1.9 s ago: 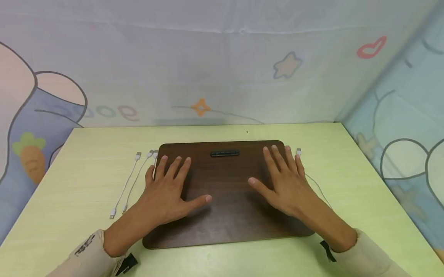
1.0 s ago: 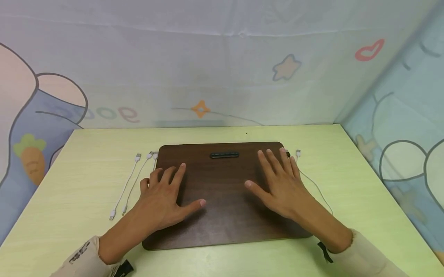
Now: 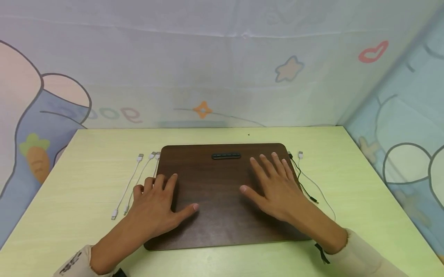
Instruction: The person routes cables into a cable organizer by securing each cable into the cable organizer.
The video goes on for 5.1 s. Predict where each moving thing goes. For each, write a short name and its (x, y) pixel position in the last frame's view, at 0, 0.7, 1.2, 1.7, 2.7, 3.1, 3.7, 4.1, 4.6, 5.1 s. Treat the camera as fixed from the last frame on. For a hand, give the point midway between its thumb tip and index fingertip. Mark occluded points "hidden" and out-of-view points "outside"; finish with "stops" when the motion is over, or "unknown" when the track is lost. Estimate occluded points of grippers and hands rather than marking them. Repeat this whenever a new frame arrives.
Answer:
short white USB cable: (155, 173) (155, 173) (155, 173) (155, 173) (155, 173) (155, 173) (155, 173) (145, 186) (144, 188) (140, 188)
left hand: (187, 187) (178, 190) (175, 192) (169, 191) (150, 199) (145, 205) (145, 208) stops
right hand: (245, 170) (239, 172) (235, 172) unknown

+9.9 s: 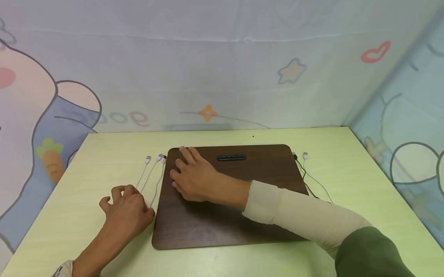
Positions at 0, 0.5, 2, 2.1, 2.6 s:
right hand: (176, 176) (176, 170) (168, 164) (167, 165) (167, 160)

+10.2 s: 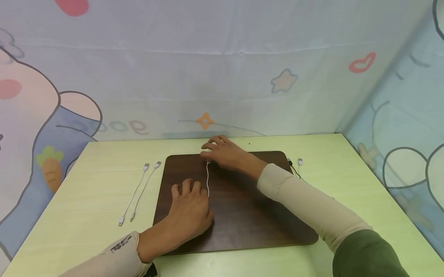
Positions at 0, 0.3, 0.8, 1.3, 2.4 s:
short white USB cable: (207, 182) (211, 182) (215, 181) (219, 180) (220, 180)
left hand: (206, 203) (208, 203) (211, 201) (216, 200) (217, 200)
right hand: (206, 159) (208, 158) (212, 157) (215, 156) (217, 154)

